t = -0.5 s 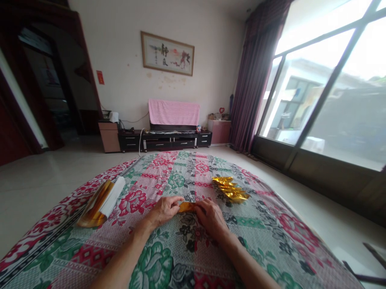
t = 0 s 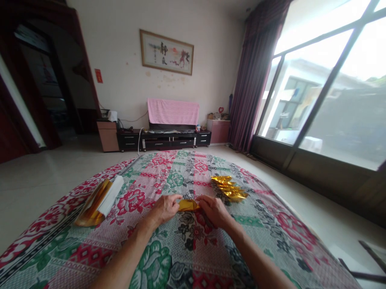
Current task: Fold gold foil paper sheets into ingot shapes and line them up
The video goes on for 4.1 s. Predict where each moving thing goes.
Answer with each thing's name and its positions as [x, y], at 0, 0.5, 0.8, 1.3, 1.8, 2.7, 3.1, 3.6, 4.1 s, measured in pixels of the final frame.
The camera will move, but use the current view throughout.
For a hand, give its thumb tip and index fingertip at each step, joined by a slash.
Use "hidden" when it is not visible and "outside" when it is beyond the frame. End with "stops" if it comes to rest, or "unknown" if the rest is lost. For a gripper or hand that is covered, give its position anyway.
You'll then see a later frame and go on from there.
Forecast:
left hand: [176, 204]/[183, 198] [177, 205]/[183, 200] [177, 205]/[182, 200] [177, 205]/[182, 200] [177, 205]/[179, 201] [178, 206]/[179, 202] [177, 206]/[179, 203] [177, 206]/[179, 204] [177, 206]/[181, 207]

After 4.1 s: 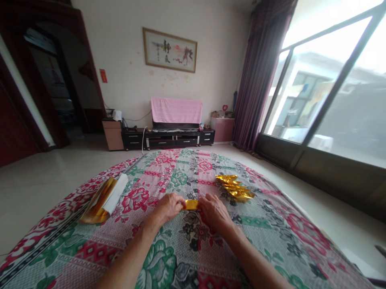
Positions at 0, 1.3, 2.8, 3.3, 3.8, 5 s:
left hand: [181, 205]/[186, 207] [180, 205]/[185, 207] [191, 205]/[185, 206] [183, 207]/[186, 207] [188, 206]/[185, 205] [180, 206]/[184, 206]
right hand: [201, 204]/[201, 207] [206, 203]/[200, 206] [198, 205]/[201, 205] [198, 205]/[200, 205] [193, 205]/[201, 205] [199, 205]/[201, 205]

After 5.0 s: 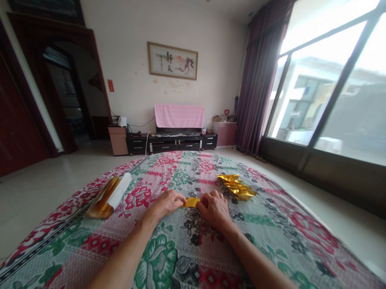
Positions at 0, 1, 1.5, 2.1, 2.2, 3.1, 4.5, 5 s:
left hand: [181, 203]/[186, 204] [186, 205]/[186, 205] [185, 199]/[189, 201] [186, 199]/[191, 198] [187, 198]/[190, 198] [186, 195]/[187, 200] [183, 203]/[189, 203] [182, 202]/[189, 203]
right hand: [200, 203]/[203, 203] [205, 204]/[203, 202] [205, 195]/[203, 200] [207, 199]/[201, 200] [206, 199]/[200, 200] [205, 200]/[199, 200] stops

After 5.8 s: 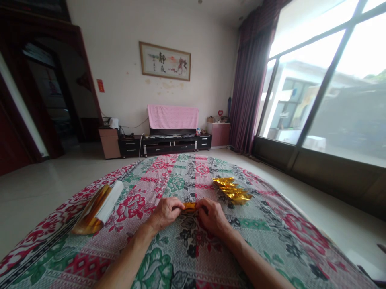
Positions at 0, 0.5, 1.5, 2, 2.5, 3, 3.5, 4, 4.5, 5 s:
right hand: [203, 210]/[197, 210] [200, 202]/[201, 213] [201, 207]/[197, 203] stops

